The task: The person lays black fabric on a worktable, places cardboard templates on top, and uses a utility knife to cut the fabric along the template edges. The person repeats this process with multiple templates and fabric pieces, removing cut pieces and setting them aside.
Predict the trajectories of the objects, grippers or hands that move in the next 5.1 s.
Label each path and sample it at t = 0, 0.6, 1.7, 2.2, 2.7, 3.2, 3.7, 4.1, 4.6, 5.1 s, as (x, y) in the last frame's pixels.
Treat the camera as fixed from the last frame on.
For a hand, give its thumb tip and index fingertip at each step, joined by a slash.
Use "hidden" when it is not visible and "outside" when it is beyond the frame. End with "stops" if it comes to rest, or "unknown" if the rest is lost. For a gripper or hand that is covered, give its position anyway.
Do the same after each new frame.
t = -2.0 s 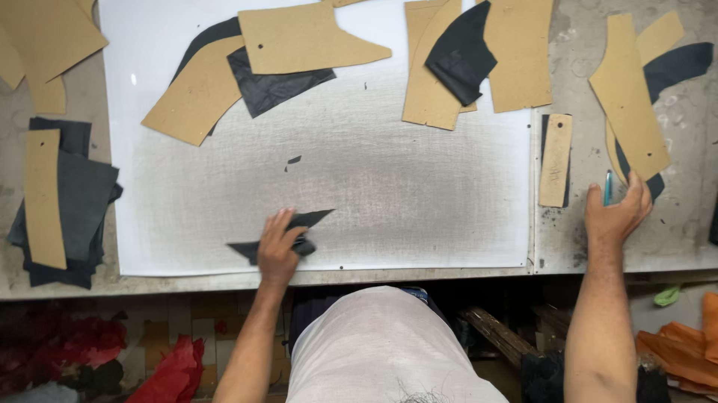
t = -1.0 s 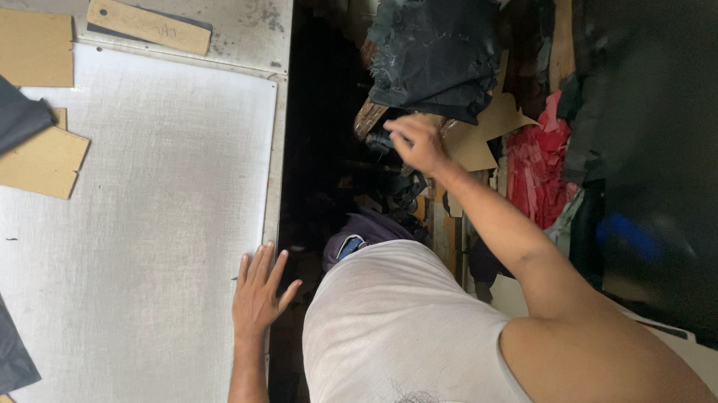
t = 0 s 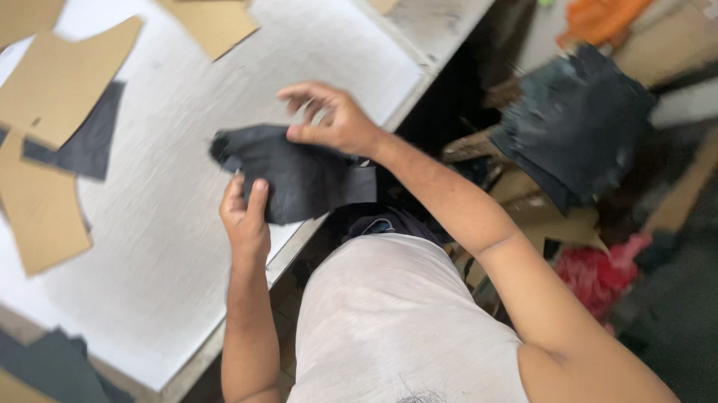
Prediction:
large black fabric piece: (294, 174) (231, 174) (175, 191) (177, 206) (178, 206) (199, 194) (190, 191) (184, 208) (198, 231) (161, 262)
left hand: (259, 183)/(254, 165) (211, 203)/(202, 207) (187, 246)/(134, 252) (201, 257)/(157, 261) (185, 250)/(164, 241) (214, 219)/(162, 220) (326, 184)/(288, 127) (257, 195)/(248, 173) (225, 156)/(207, 132) (298, 204)/(252, 172)
right hand: (292, 134)/(281, 96) (281, 170)/(271, 161) (249, 134)/(248, 119) (259, 148)/(262, 133) (250, 127)/(257, 112) (252, 96)/(262, 91) (255, 74)/(261, 72) (242, 188)/(238, 181) (275, 178)/(251, 147) (288, 144)/(270, 123)

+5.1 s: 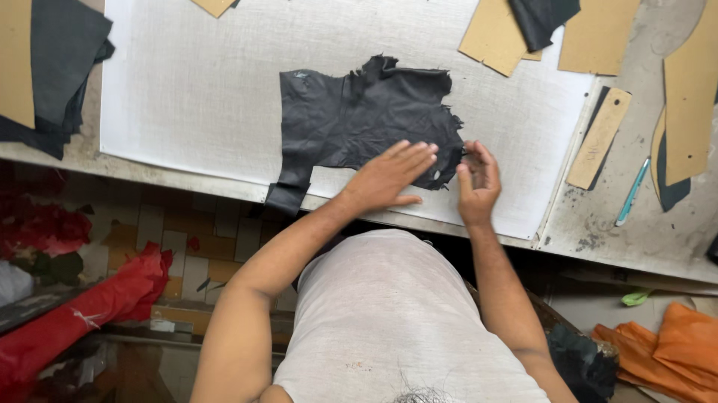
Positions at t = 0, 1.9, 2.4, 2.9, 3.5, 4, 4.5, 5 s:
teal utility knife: (633, 191) (621, 151) (527, 221) (510, 205) (465, 148) (460, 157) (459, 170) (462, 163)
large black fabric piece: (372, 121) (362, 84) stops
pointed cardboard template: hidden hidden hidden hidden (359, 139) (361, 133) (345, 128) (345, 127)
left hand: (423, 199)/(434, 149) (309, 137)/(309, 123) unknown
right hand: (464, 165)/(478, 143) (613, 159)/(625, 149) (524, 201)/(529, 189) (507, 184)/(504, 174) (437, 154)/(438, 148) (438, 152)/(443, 141) (444, 164)/(444, 158) (441, 157)/(444, 151)

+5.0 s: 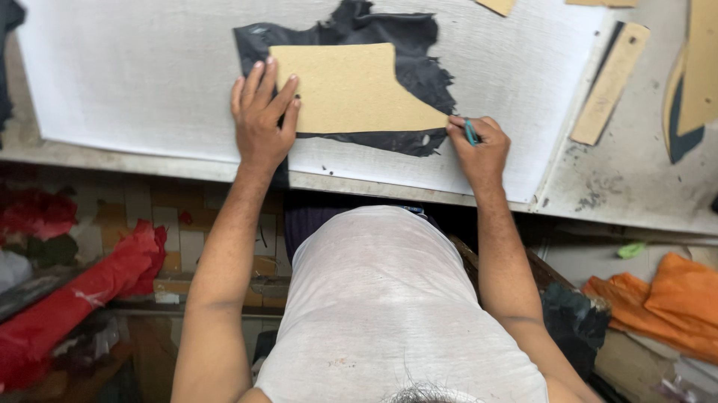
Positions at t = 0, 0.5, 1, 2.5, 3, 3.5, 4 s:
teal utility knife: (471, 132) (466, 134) (331, 86) hidden (420, 67) (429, 107) (465, 118)
pointed cardboard template: (346, 90) (359, 91) (371, 108) stops
left hand: (299, 102)/(294, 80) (343, 107)/(340, 79) (380, 129)/(349, 87) (383, 136)/(347, 88) (397, 128)/(390, 61) (397, 130)/(394, 62) (414, 137)/(410, 75)
right hand: (450, 125)/(453, 119) (448, 128)/(452, 123) (347, 94)/(327, 76) (364, 74)/(339, 54) (418, 80)/(422, 55) (446, 123)/(433, 110) (468, 129)/(463, 111)

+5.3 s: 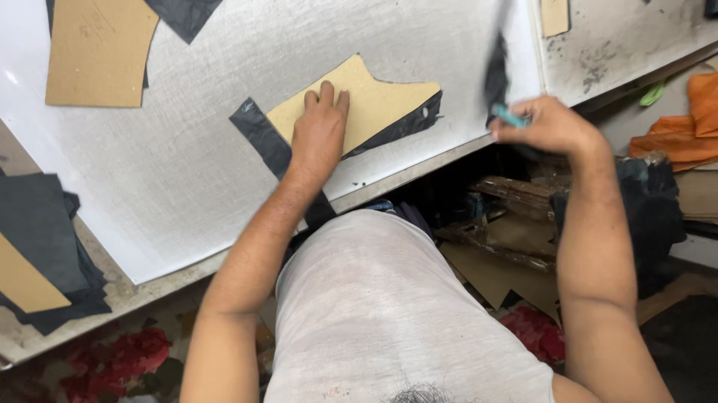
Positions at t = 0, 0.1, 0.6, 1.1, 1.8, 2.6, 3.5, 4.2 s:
teal utility knife: (509, 116) (476, 161) (387, 145) (443, 114) (520, 72) (462, 131) hidden (463, 91)
large black fabric piece: (376, 139) (376, 139) (376, 139) (376, 139) (376, 139) (376, 139) (376, 139) (352, 104)
pointed cardboard template: (350, 109) (350, 109) (350, 109) (350, 109) (350, 109) (350, 109) (347, 105) outside
left hand: (341, 126)/(343, 86) (321, 126)/(339, 91) (323, 136)/(353, 91) (321, 161)/(357, 102) (322, 132)/(367, 102) (328, 151)/(347, 118) (325, 146)/(295, 89) (30, 1)/(17, 13)
right hand: (494, 126)/(494, 118) (467, 172)/(464, 157) (339, 168)/(329, 165) (339, 177)/(325, 173) (479, 89)/(463, 92) (450, 136)/(446, 119) (414, 150)/(400, 139) (437, 97)/(449, 75)

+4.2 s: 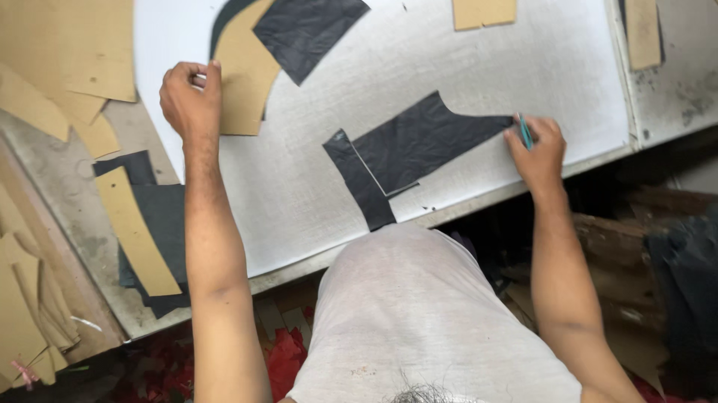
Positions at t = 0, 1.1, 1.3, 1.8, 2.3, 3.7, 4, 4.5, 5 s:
teal utility knife: (525, 133) (511, 150) (500, 124) (439, 138) (387, 174) (318, 169) (353, 157) (522, 94) (662, 84)
large black fabric piece: (421, 140) (435, 142) (421, 143) (376, 175) (335, 151) hidden hidden hidden hidden
tapered black fabric panel: (309, 28) (332, 154) (324, 159) (322, 157) (322, 157) hidden hidden hidden hidden
narrow rectangular cardboard template: (643, 32) (643, 32) (643, 32) (643, 32) (643, 32) (643, 32) (643, 32) (643, 32) (625, 26)
long black fabric strip: (359, 181) (359, 181) (359, 181) (359, 181) (359, 181) (319, 218) (339, 204) (409, 145) (384, 143)
left hand: (214, 68)/(205, 75) (296, 182)/(256, 146) (282, 193)/(254, 173) (381, 201)/(381, 177) (309, 165)/(290, 156) (215, 272)/(203, 266) (367, 228)/(355, 210) (342, 177)/(333, 175) (315, 178)/(293, 162)
right hand: (499, 138)/(512, 120) (483, 145)/(492, 133) (485, 127)/(498, 121) (400, 139)/(399, 118) (368, 183)/(362, 156) (322, 185)/(303, 175) (352, 166)/(349, 162) (508, 105)/(509, 97) (635, 61)/(647, 63)

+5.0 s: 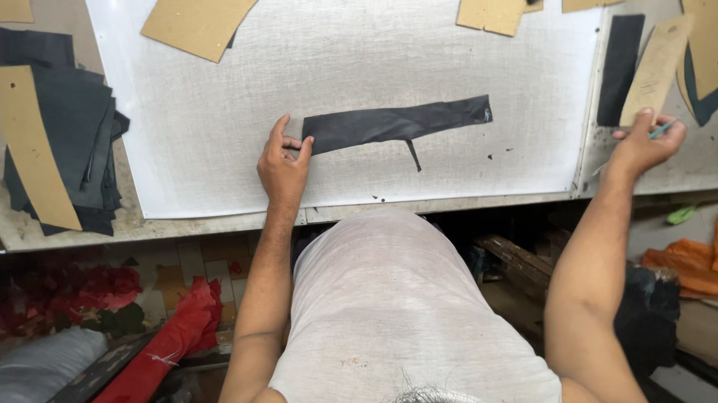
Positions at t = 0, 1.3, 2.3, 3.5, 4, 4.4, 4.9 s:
teal utility knife: (653, 134) hidden hidden (498, 193) (533, 186) (673, 110) (594, 32)
narrow rectangular cardboard template: (655, 72) (418, 125) (453, 120) (444, 126) (466, 101) (682, 49) outside
long black fabric strip: (398, 123) (442, 132) (442, 132) (442, 132) (370, 108) (630, 123) outside
thin black fabric trimmings: hidden hidden (577, 149) (577, 149) (577, 149) (477, 179) (420, 196)
left hand: (308, 141)/(287, 117) (427, 147)/(448, 127) (418, 110)/(450, 107) (416, 133)/(415, 112) (438, 120)/(432, 96) (466, 139)/(461, 103) (402, 152)/(404, 139)
right hand: (639, 106)/(648, 111) (460, 146)/(461, 127) (399, 163)/(397, 140) (479, 190)/(481, 175) (504, 177)/(510, 162) (625, 98)/(649, 71) (583, 30)/(597, 10)

